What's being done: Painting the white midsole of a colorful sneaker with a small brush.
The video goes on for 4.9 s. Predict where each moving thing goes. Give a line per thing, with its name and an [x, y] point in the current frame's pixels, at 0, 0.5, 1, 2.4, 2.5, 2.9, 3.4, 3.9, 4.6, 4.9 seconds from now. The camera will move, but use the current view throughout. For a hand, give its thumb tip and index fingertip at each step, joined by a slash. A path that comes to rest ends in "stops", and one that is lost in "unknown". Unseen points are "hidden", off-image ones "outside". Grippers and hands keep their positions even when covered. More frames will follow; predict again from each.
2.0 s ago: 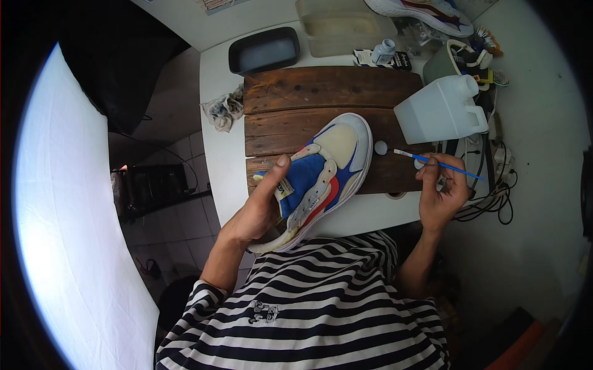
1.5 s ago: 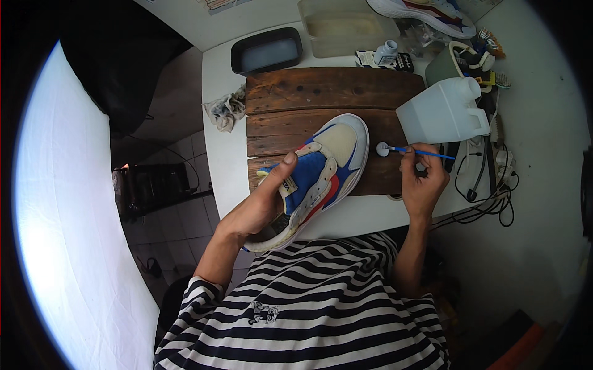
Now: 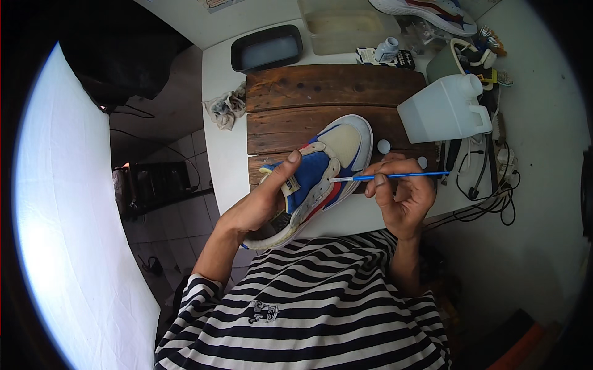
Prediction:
small blue paintbrush: [389, 177] [393, 170] [388, 175] [397, 168] [393, 167] [395, 165] [391, 170] [398, 164] stops
right hand: [378, 175]/[381, 172] [380, 172]/[384, 168] [376, 174]/[381, 169] [392, 168]/[394, 162] [386, 167]/[389, 161] stops

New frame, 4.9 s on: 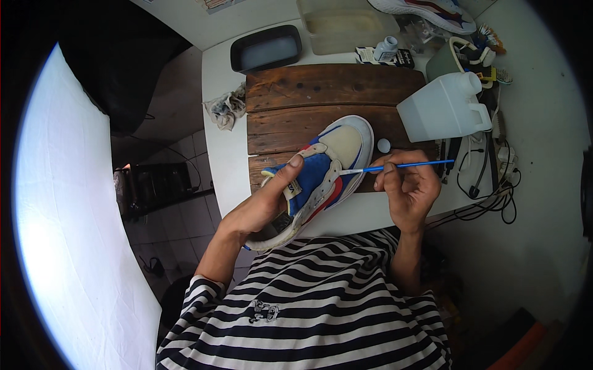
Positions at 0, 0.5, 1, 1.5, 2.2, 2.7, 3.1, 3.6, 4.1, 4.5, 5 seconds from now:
small blue paintbrush: [397, 166] [435, 163] [418, 149] [399, 175] [392, 168] [395, 170] [390, 171] [425, 151] [424, 150] [396, 170] [391, 169]
right hand: [385, 167]/[387, 163] [421, 157]/[426, 155] [405, 149]/[410, 145] [393, 174]/[396, 168] [377, 173]/[380, 167] [380, 171]/[384, 165] [380, 171]/[384, 166] [413, 149]/[418, 145] [411, 148]/[416, 146] [388, 169]/[392, 164] [380, 170]/[382, 164]

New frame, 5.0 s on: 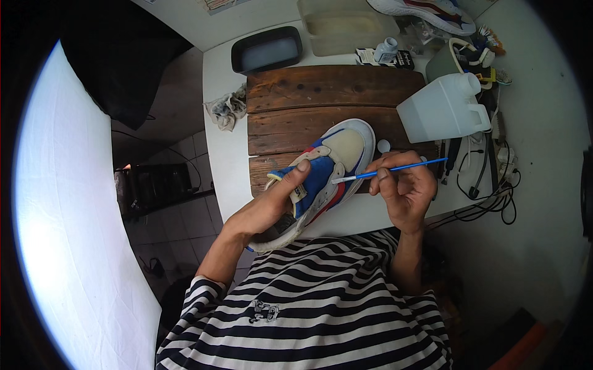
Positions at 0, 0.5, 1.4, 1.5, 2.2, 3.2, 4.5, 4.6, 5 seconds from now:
blue, red and cream sneaker without laces: [320, 186] [319, 186] [320, 186] [320, 186] [318, 184] [317, 184] [319, 186] [318, 187] [305, 183]
small blue paintbrush: [390, 170] [386, 171] [396, 163] [396, 165] [386, 203] [371, 217] [437, 168] [432, 156] [415, 149]
left hand: [303, 159]/[314, 160] [304, 159]/[315, 162] [304, 159]/[314, 161] [304, 159]/[315, 162] [302, 156]/[315, 157] [302, 156]/[314, 153] [299, 163]/[312, 162] [298, 165]/[310, 163] [291, 165]/[300, 163]
right hand: [379, 171]/[381, 166] [377, 171]/[379, 166] [383, 163]/[386, 159] [382, 163]/[385, 160] [368, 194]/[372, 190] [361, 204]/[363, 201] [422, 164]/[429, 161] [422, 154]/[428, 151] [404, 149]/[409, 146]

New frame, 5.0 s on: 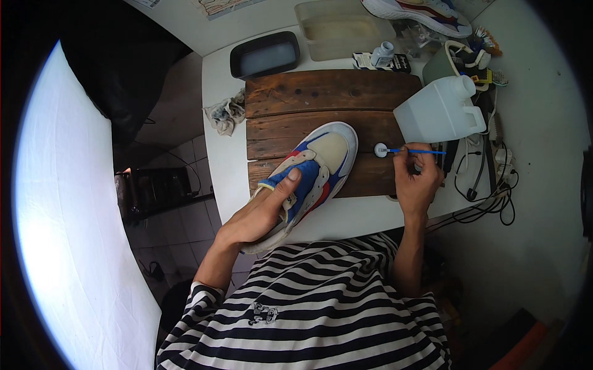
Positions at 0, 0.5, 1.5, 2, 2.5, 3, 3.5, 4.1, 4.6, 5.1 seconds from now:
small blue paintbrush: [413, 152] [395, 174] [372, 189] [370, 195] [371, 189] [384, 191] [412, 161] [386, 194] [372, 199] [371, 199]
left hand: [291, 169]/[299, 167] [295, 169]/[300, 169] [295, 169]/[302, 170] [295, 169]/[302, 171] [296, 170]/[302, 169] [296, 175]/[302, 180] [294, 197]/[304, 181] [283, 189]/[297, 172] [282, 188]/[296, 174] [279, 191]/[294, 177]
right hand: [402, 151]/[407, 148] [389, 173]/[389, 167] [355, 187]/[360, 180] [354, 190]/[357, 185] [356, 186]/[360, 181] [371, 186]/[376, 182] [401, 160]/[404, 152] [379, 189]/[385, 182] [360, 194]/[365, 188] [361, 191]/[365, 187]

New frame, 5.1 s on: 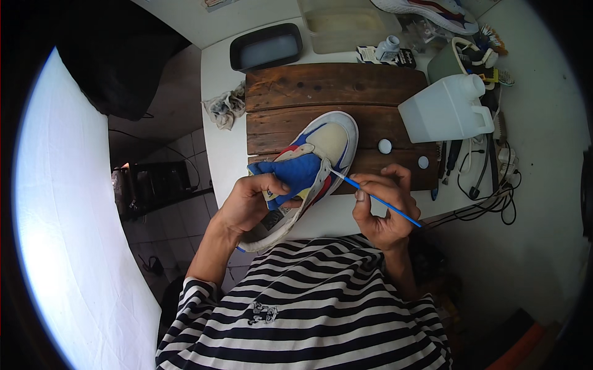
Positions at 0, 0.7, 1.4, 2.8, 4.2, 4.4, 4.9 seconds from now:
blue, red and cream sneaker without laces: [304, 179] [302, 171] [316, 169] [327, 180] stops
small blue paintbrush: [374, 198] [429, 161] [442, 170] [422, 181] [414, 183] [416, 185] [416, 188]
left hand: [280, 188]/[295, 174] [257, 203]/[285, 174] [256, 207]/[291, 173] [279, 202]/[291, 202] [278, 205]/[300, 198] stops
right hand: [364, 190]/[369, 186] [425, 158]/[427, 155] [443, 168]/[443, 162] [411, 177]/[417, 172] [409, 181]/[411, 174] [410, 183]/[413, 176] [414, 187]/[417, 180]

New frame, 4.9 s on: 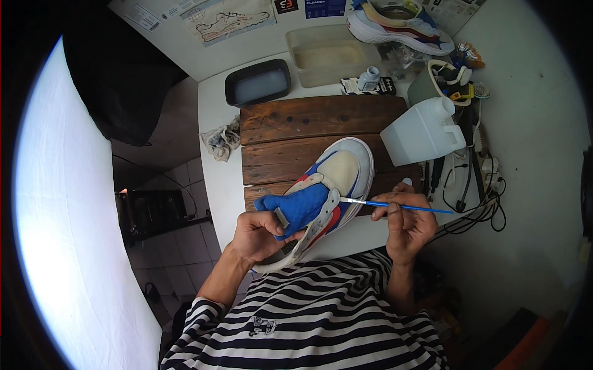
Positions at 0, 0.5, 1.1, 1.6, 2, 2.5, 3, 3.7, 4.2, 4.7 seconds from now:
small blue paintbrush: [397, 205] [410, 179] [413, 183] [394, 194] [392, 193] [391, 195] [389, 200] stops
right hand: [394, 205]/[397, 198] [401, 179]/[405, 173] [404, 181]/[406, 176] [392, 193]/[392, 184] [390, 192]/[389, 184] [388, 194]/[388, 187] [386, 198]/[385, 191] [381, 204]/[382, 200] [381, 205]/[381, 199] [381, 202]/[381, 194]

